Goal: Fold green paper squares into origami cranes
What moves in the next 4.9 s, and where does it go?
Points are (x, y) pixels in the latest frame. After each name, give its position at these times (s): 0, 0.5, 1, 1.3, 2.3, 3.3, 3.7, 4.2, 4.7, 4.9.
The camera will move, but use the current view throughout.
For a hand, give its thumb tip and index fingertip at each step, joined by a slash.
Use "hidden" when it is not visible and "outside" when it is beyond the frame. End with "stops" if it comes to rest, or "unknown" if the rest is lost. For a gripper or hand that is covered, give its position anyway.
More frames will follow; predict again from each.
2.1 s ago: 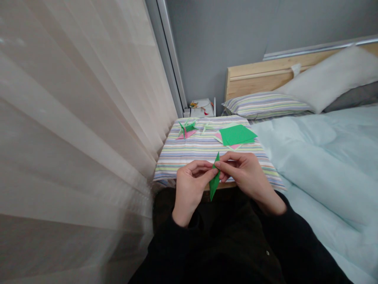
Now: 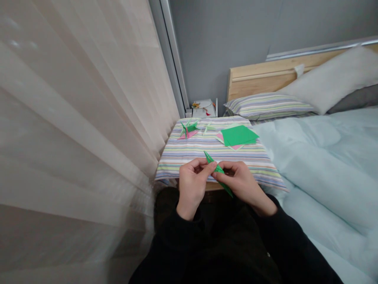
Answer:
partly folded green paper crane: (218, 171) (214, 169) (218, 162) (218, 164) (217, 170) (218, 167) (217, 166) (216, 169) (218, 167) (219, 167)
left hand: (217, 163)/(215, 165) (214, 159)/(211, 161) (222, 163)/(218, 160) (220, 165)/(218, 163) (215, 166)/(214, 167) (221, 171)/(221, 165) (215, 167)/(214, 161) (213, 166)/(214, 166) (219, 169)/(213, 171) (217, 170)/(218, 172)
right hand: (211, 173)/(213, 178) (214, 176)/(214, 172) (221, 169)/(215, 167) (223, 166)/(220, 167) (218, 166)/(220, 172) (217, 169)/(219, 170) (218, 169)/(219, 171) (223, 173)/(214, 169) (219, 173)/(221, 174) (221, 171)/(221, 173)

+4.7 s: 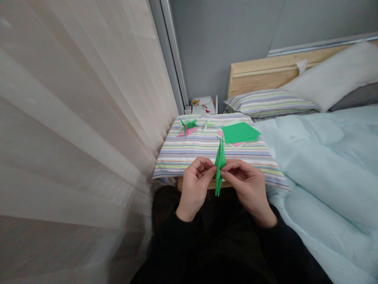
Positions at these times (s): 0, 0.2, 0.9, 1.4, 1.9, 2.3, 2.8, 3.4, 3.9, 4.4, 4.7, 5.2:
partly folded green paper crane: (220, 166) (220, 165) (219, 178) (221, 173) (222, 177) (217, 173) stops
left hand: (220, 167)/(214, 169) (218, 168)/(219, 170) (221, 169)/(218, 176) (221, 170)/(218, 167) (223, 170)/(220, 168) (219, 167)/(220, 166) (223, 172)/(220, 171) (224, 173)/(219, 170) stops
right hand: (220, 172)/(223, 172) (222, 170)/(222, 172) (217, 178)/(221, 178) (220, 170)/(220, 169) (222, 169)/(222, 169) (218, 176)/(222, 173) (220, 176)/(224, 174) (218, 178)/(221, 176) stops

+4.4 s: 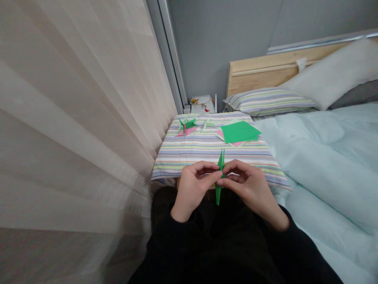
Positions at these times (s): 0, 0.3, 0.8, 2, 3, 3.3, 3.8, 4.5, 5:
partly folded green paper crane: (220, 176) (220, 176) (219, 176) (221, 174) (222, 179) (219, 175) (220, 182) (226, 181) (225, 179)
left hand: (225, 174)/(220, 170) (224, 173)/(220, 170) (222, 172)/(220, 169) (218, 177)/(222, 179) (216, 174)/(206, 169) (208, 168)/(200, 168) (214, 177)/(218, 181) (223, 182)/(225, 187) (219, 179)/(224, 183)
right hand: (216, 182)/(222, 176) (218, 182)/(223, 176) (217, 181)/(222, 174) (226, 175)/(226, 171) (226, 176)/(232, 177) (228, 175)/(234, 172) (226, 180)/(227, 183) (229, 168)/(237, 159) (226, 177)/(229, 178)

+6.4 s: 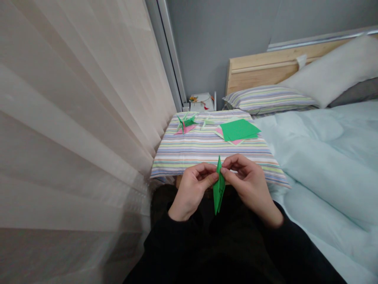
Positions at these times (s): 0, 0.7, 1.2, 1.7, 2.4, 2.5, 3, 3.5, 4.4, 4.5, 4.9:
partly folded green paper crane: (219, 185) (217, 170) (219, 175) (219, 179) (220, 173) (221, 175) (223, 173) (221, 176) (219, 172) (220, 174) (216, 173)
left hand: (226, 175)/(221, 172) (219, 166)/(215, 169) (213, 175)/(211, 175) (215, 178)/(204, 178) (211, 172)/(206, 173) (212, 174)/(204, 177) (211, 170)/(203, 164) (217, 173)/(210, 165) (219, 175)/(216, 167) (216, 174)/(213, 173) (218, 167)/(201, 152)
right hand: (219, 170)/(223, 169) (214, 176)/(220, 172) (223, 178)/(224, 180) (223, 179)/(229, 182) (228, 174)/(233, 180) (228, 176)/(234, 183) (228, 174)/(237, 162) (228, 180)/(228, 178) (225, 178)/(224, 185) (225, 179)/(227, 185) (220, 177)/(226, 171)

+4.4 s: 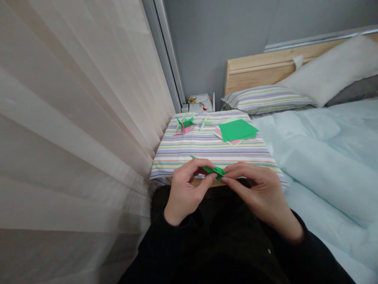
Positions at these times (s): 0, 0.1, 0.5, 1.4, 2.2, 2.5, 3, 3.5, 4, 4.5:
partly folded green paper crane: (218, 172) (218, 174) (215, 173) (222, 175) (222, 177) (221, 179) (220, 179) (218, 181) stops
left hand: (217, 175)/(214, 167) (215, 174)/(212, 173) (217, 167)/(200, 153) (232, 176)/(232, 179) (230, 177)/(232, 180) (229, 180)/(231, 182) (229, 172)/(231, 178) (225, 175)/(227, 179) (227, 171)/(222, 174) (223, 173)/(220, 177)
right hand: (223, 178)/(223, 184) (224, 179)/(226, 184) (218, 177)/(224, 171) (226, 166)/(228, 170) (223, 163)/(229, 169) (226, 159)/(229, 163) (219, 170)/(224, 175) (230, 158)/(232, 160) (220, 169)/(224, 172) (225, 160)/(228, 161)

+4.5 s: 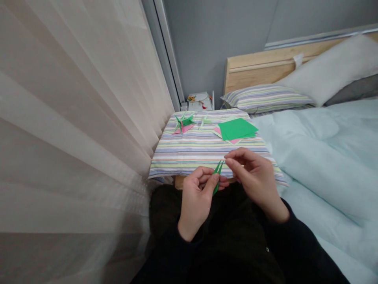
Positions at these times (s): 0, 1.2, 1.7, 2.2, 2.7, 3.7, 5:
left hand: (223, 172)/(220, 176) (220, 179)/(227, 185) (215, 169)/(214, 172) (216, 162)/(212, 162) (220, 163)/(219, 167) (215, 159)/(213, 166) (215, 177)/(217, 169)
right hand: (225, 159)/(228, 161) (226, 179)/(226, 185) (229, 165)/(229, 166) (216, 172)/(218, 180) (220, 168)/(219, 173) (212, 178)/(214, 180) (218, 177)/(219, 171)

